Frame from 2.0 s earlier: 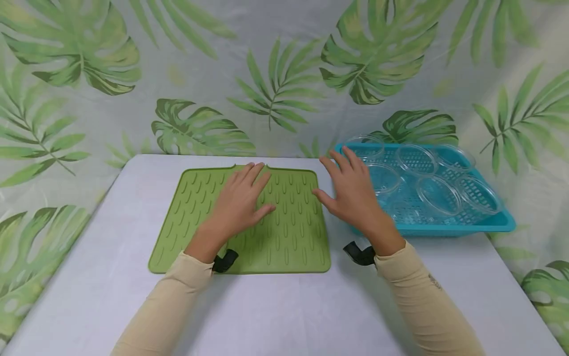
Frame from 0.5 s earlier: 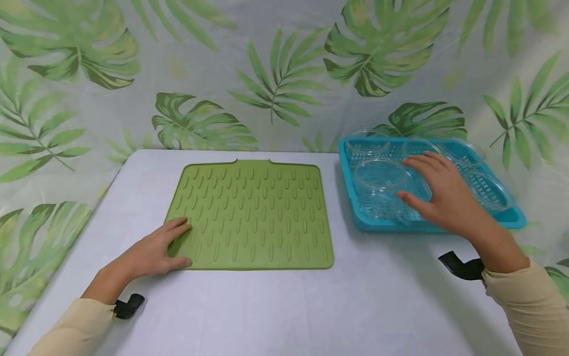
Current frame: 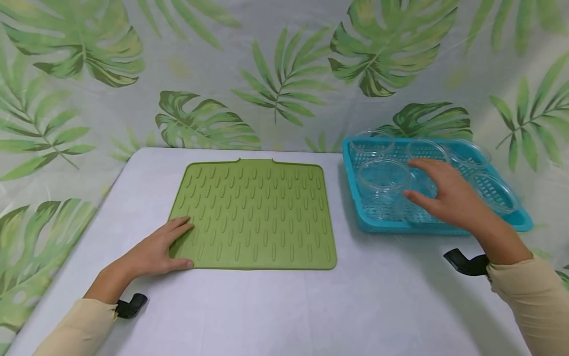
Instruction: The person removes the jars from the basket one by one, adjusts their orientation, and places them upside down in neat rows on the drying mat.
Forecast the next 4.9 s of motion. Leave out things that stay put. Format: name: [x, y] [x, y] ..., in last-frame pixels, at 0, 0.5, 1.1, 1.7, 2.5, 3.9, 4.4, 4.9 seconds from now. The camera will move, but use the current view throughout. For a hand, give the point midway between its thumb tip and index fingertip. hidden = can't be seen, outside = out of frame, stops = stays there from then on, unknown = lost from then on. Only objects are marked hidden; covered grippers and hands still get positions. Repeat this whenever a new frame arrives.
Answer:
clear plastic jar: [380, 190] [380, 190] [380, 190] [380, 190] [382, 180] [347, 146] [298, 158] [283, 178]
right hand: [406, 180] [404, 179] [394, 173] [388, 180] [392, 169] [351, 133] [301, 150] [283, 168]

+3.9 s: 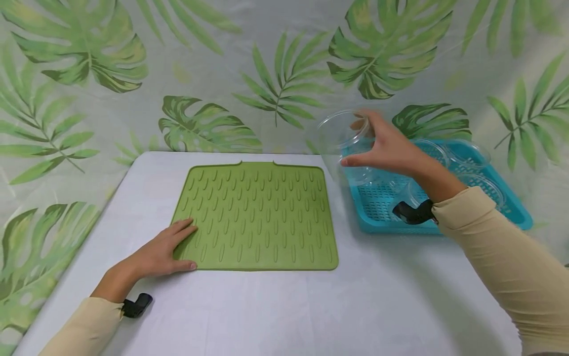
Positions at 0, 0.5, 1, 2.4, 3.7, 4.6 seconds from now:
clear plastic jar: [347, 147] [298, 159] [284, 179] [282, 185] [273, 192] [274, 195]
right hand: [351, 135] [301, 151] [284, 170] [284, 180] [277, 191] [285, 195]

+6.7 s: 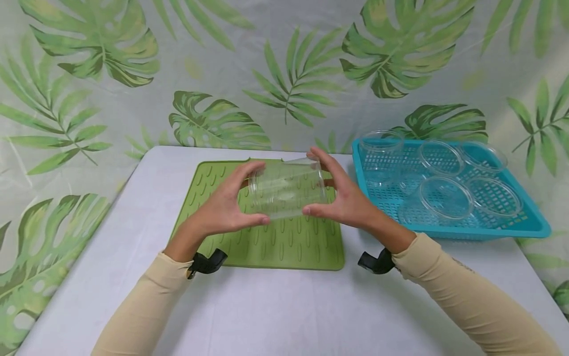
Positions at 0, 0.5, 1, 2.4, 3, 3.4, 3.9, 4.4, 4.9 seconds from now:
clear plastic jar: [286, 188] [282, 190] [281, 190] [296, 178] [298, 178] [293, 176] [279, 173] [262, 178] [247, 173]
left hand: [271, 191] [268, 193] [266, 195] [202, 245] [203, 248] [201, 245] stops
right hand: [308, 177] [308, 179] [309, 179] [318, 166] [316, 163] [309, 161] [292, 160] [274, 165] [259, 160]

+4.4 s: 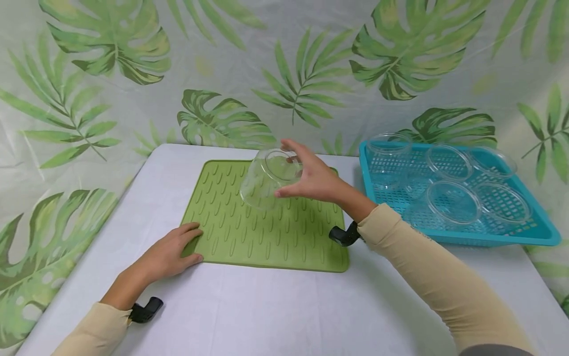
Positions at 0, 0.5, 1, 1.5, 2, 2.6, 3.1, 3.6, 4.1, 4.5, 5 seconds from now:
clear plastic jar: [269, 177] [254, 172] [236, 158] [237, 155] [230, 158] [222, 164] [222, 164] [220, 162] [214, 162] stops
right hand: [281, 165] [266, 160] [249, 149] [249, 145] [243, 149] [233, 153] [233, 153] [232, 156] [229, 156] stops

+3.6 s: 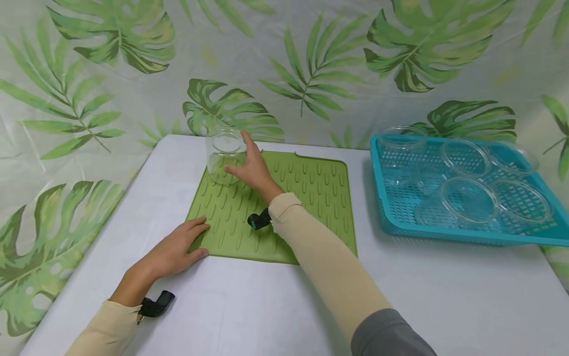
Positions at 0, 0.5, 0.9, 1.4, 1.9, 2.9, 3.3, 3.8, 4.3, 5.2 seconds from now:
right hand: [238, 148] [235, 149] [235, 151] [236, 153] [248, 142] unknown

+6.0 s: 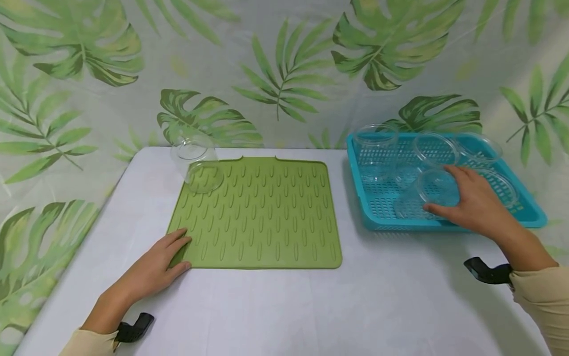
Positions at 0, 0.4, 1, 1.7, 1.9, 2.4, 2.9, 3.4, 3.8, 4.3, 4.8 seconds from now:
clear plastic jar: [427, 195] [424, 195] [423, 192] [438, 185] [436, 186] [434, 185] [431, 183] [429, 182] [425, 181] stops
right hand: [436, 187] [432, 189] [430, 185] [448, 175] [445, 176] [442, 174] [438, 171] [438, 170] [435, 169] stops

